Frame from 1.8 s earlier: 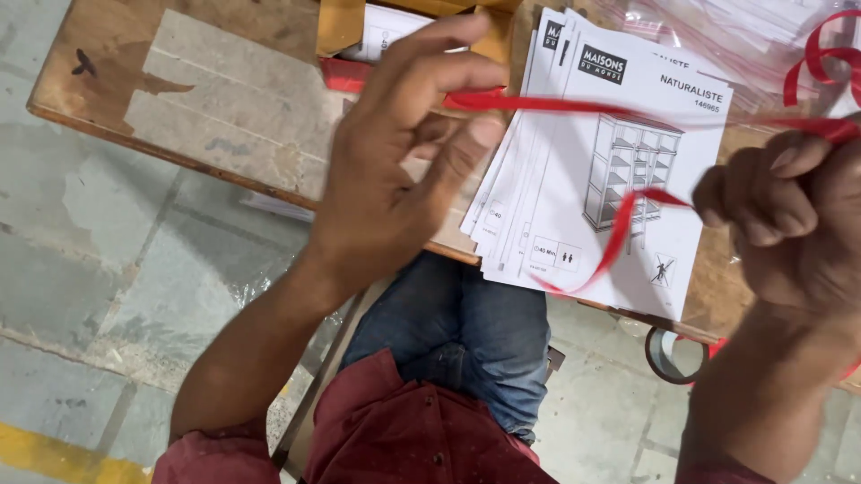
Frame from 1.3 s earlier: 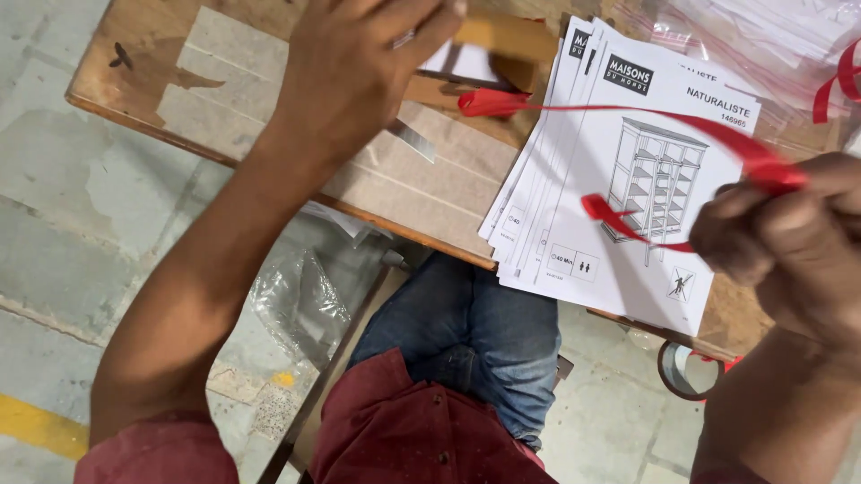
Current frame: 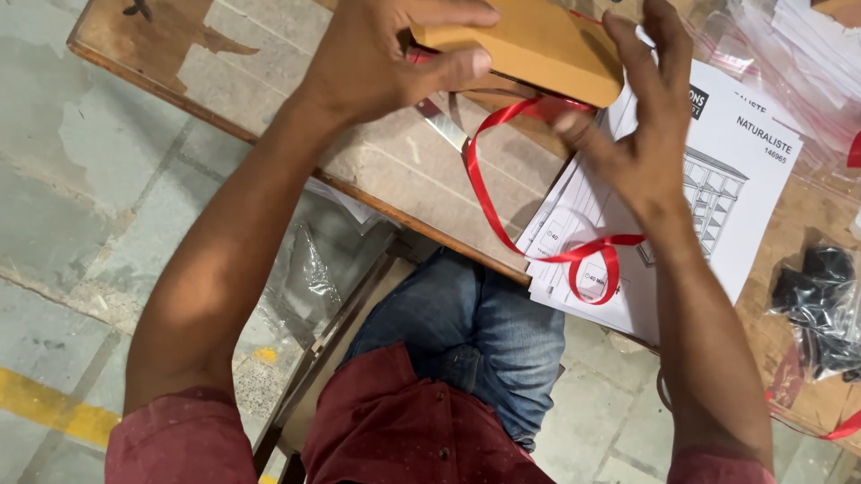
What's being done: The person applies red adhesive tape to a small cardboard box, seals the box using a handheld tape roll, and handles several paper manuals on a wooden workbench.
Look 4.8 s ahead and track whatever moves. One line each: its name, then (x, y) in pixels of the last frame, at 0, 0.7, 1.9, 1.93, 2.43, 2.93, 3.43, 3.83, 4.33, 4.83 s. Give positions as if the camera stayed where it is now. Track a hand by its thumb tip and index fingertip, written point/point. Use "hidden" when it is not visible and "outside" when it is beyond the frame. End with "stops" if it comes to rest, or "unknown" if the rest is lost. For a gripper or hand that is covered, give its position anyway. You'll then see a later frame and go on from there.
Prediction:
small cardboard box: (518, 51) (519, 54) (512, 43) (512, 42) (527, 54) (543, 52) (552, 67) (540, 62) (543, 59) (544, 50)
red ribbon: (531, 253) (531, 253) (531, 253) (530, 246) (633, 173) (748, 92) (663, 96) (675, 82) (639, 79) (779, 111)
left hand: (479, 67)/(485, 20) (470, 68)/(485, 40) (442, 61)/(483, 35) (441, 60)/(482, 34) (446, 72)/(490, 52) (458, 66)/(505, 51) (514, 111)/(495, 74) (529, 119)/(525, 75) (528, 107)/(567, 112) (516, 92)/(553, 102)
right hand: (540, 122)/(616, 18) (551, 107)/(557, 52) (509, 111)/(504, 67) (508, 109)/(507, 72) unknown

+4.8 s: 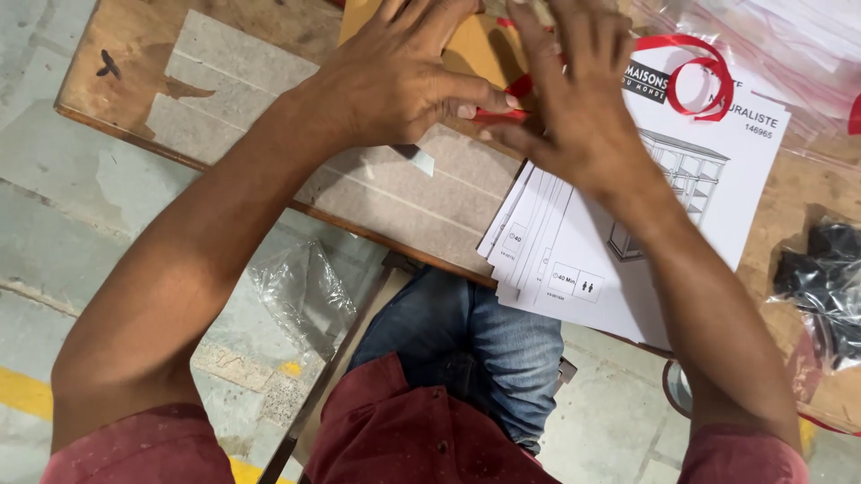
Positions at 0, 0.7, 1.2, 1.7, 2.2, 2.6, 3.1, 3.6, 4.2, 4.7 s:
small cardboard box: (457, 56) (483, 53) (587, 95) (627, 124) (601, 124) (578, 147) (584, 148) (578, 150) (568, 168) (566, 164)
red ribbon: (679, 67) (679, 67) (754, 73) (785, 116) (749, 95) (707, 90) (716, 77) (704, 94) (688, 87) (688, 77)
red tape roll: (678, 384) (678, 384) (678, 384) (678, 384) (773, 424) (772, 447) outside (652, 249) (674, 244) (677, 232)
left hand: (453, 99)/(489, 103) (498, 141)/(546, 101) (597, 165)/(658, 148) (616, 197)/(665, 170) (594, 193)/(649, 168) (581, 182)/(648, 180) (581, 189)/(657, 177) (596, 196)/(646, 183) (588, 212)/(600, 159) (583, 197)/(602, 146)
right hand: (492, 127)/(530, 2) (510, 132)/outside (611, 180)/(661, 48) outside (818, 416)/(833, 412) (827, 430)/(834, 428) outside (713, 229)/(702, 218) (715, 140)/(704, 132) (683, 126)/(687, 120)

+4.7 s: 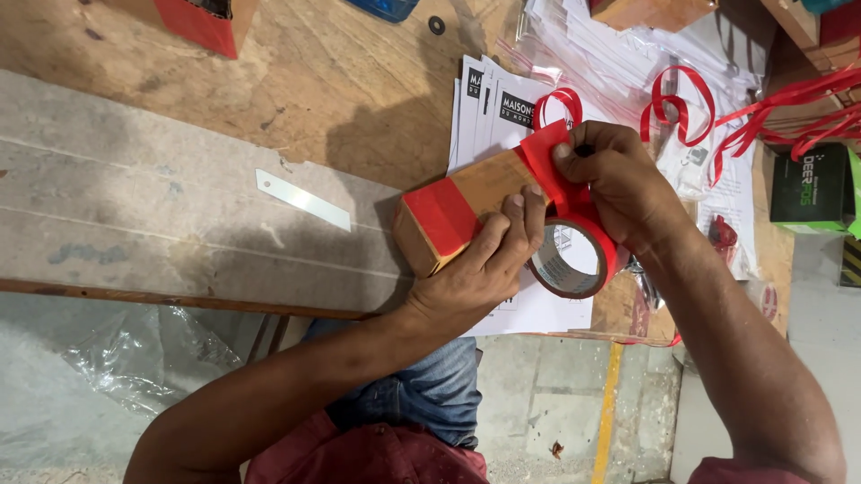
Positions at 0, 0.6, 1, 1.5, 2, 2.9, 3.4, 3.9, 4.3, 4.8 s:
small cardboard box: (482, 204) (482, 203) (462, 197) (456, 167) (457, 170) (463, 166) (468, 165) (464, 178) (461, 166) (453, 151)
red tape roll: (573, 255) (581, 253) (566, 225) (547, 162) (530, 224) (516, 231) (514, 239) (508, 244) (505, 231) (529, 165)
left hand: (500, 235)/(515, 188) (500, 238)/(505, 198) (506, 236)/(500, 190) (495, 212)/(506, 198) (487, 214)/(513, 187) (480, 214)/(518, 159) (481, 212)/(527, 133) (461, 225)/(529, 145) (475, 210)/(506, 149) (486, 143)/(490, 85)
right hand: (558, 157)/(560, 152) (559, 154)/(547, 116) (507, 140)/(501, 79) (593, 165)/(609, 102) (579, 232)/(608, 144) (554, 241)/(553, 159) (543, 242)/(552, 151) (534, 253)/(546, 153) (530, 246)/(521, 154) (566, 165)/(564, 60)

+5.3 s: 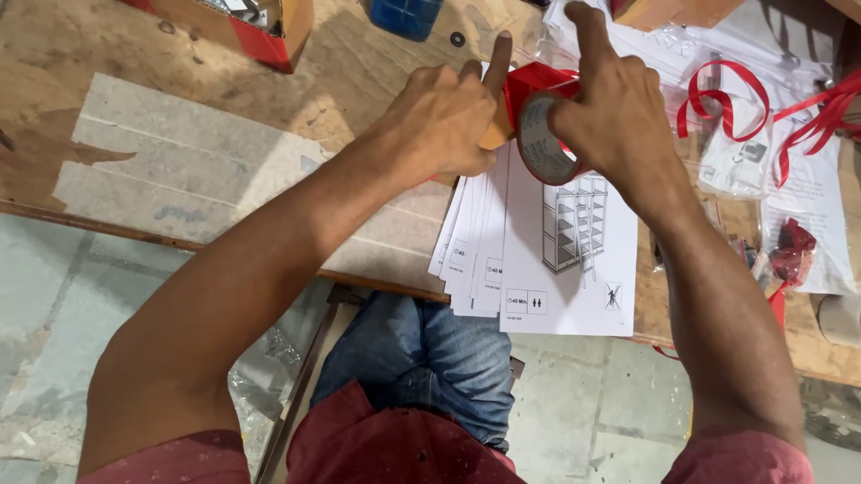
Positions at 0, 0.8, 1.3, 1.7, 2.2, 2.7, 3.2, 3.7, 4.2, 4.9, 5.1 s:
small cardboard box: (478, 118) (467, 121) (458, 100) (442, 89) (441, 93) (439, 102) (450, 89) (452, 84) stops
red tape roll: (554, 137) (523, 185) (515, 159) (508, 155) (508, 155) (511, 168) (522, 161) stops
metal cutter blade: (338, 214) (338, 214) (326, 254) (319, 278) (312, 302) (606, 133) (554, 94) (542, 93) (543, 102) (574, 161) (574, 161)
left hand: (480, 157)/(478, 52) (480, 157)/(536, 60) (465, 121)/(528, 99) (456, 122)/(512, 97) (456, 133)/(511, 105) (456, 127)/(523, 128) (485, 126)/(532, 136) (490, 133)/(531, 138) (486, 132)/(543, 145) (490, 140)/(545, 163) (484, 137)/(544, 163)
right hand: (571, 110)/(574, 11) (520, 158)/(551, 62) (504, 203)/(546, 146) (297, 270)/(320, 204) (362, 302)/(346, 283) (646, 148)/(640, 142) (585, 87)/(569, 83) (556, 99)/(550, 87) (581, 95)/(563, 95) (534, 101)/(542, 55) (499, 116)/(489, 56)

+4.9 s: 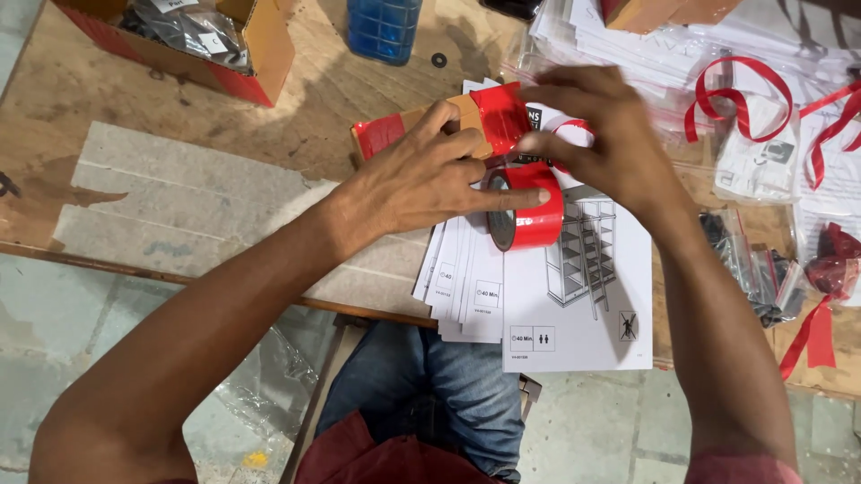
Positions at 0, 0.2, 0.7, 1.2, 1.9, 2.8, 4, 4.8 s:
small cardboard box: (444, 132) (439, 132) (439, 135) (438, 141) (532, 147) (549, 233) (547, 208) (547, 208)
red ribbon: (572, 128) (572, 128) (572, 128) (572, 128) (611, 171) (608, 130) (586, 127) (586, 127)
red tape roll: (525, 207) (520, 208) (519, 213) (518, 220) (672, 278) (706, 333) (624, 346) (548, 335)
left hand: (486, 183)/(545, 205) (481, 180)/(544, 205) (481, 186)/(545, 211) (477, 192)/(542, 220) (491, 184)/(480, 138) (500, 282)/(484, 208) (605, 389)/(600, 302) (527, 294)/(538, 280)
right hand: (530, 140)/(536, 93) (495, 157)/(482, 98) (559, 148)/(549, 121) (543, 192)/(541, 180) (750, 293)/(739, 272) (785, 357)/(782, 342) (700, 370)/(681, 350) (536, 406)/(667, 298)

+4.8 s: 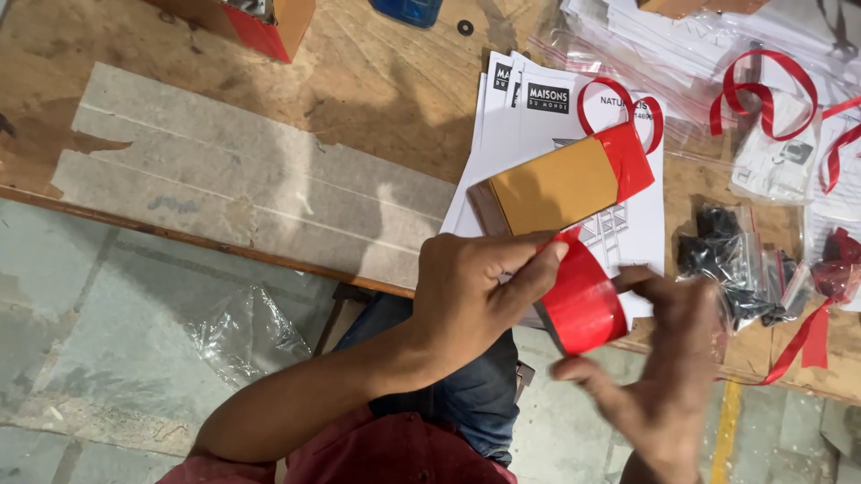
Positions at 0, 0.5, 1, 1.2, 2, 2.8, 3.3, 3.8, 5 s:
small cardboard box: (562, 183) (562, 183) (562, 183) (562, 183) (570, 190) (565, 193) (552, 167) (474, 123) (468, 113)
red tape roll: (581, 298) (591, 280) (565, 280) (561, 282) (550, 290) (562, 294) (579, 275) (501, 214) (515, 241)
left hand: (565, 257)/(571, 247) (541, 126)/(545, 148) (511, 135)/(511, 163) (508, 148)/(511, 161) (505, 281)/(493, 155) (494, 268)/(521, 175) (476, 216)/(510, 154) (478, 256)/(414, 122) (466, 217)/(366, 101)
right hand: (557, 368)/(705, 270) (569, 287)/(623, 275) (549, 288)/(591, 294) (545, 289)/(589, 298) (540, 293)/(573, 287) (555, 294)/(593, 271) (584, 260)/(630, 240) (471, 191)/(512, 161) (499, 230)/(478, 102)

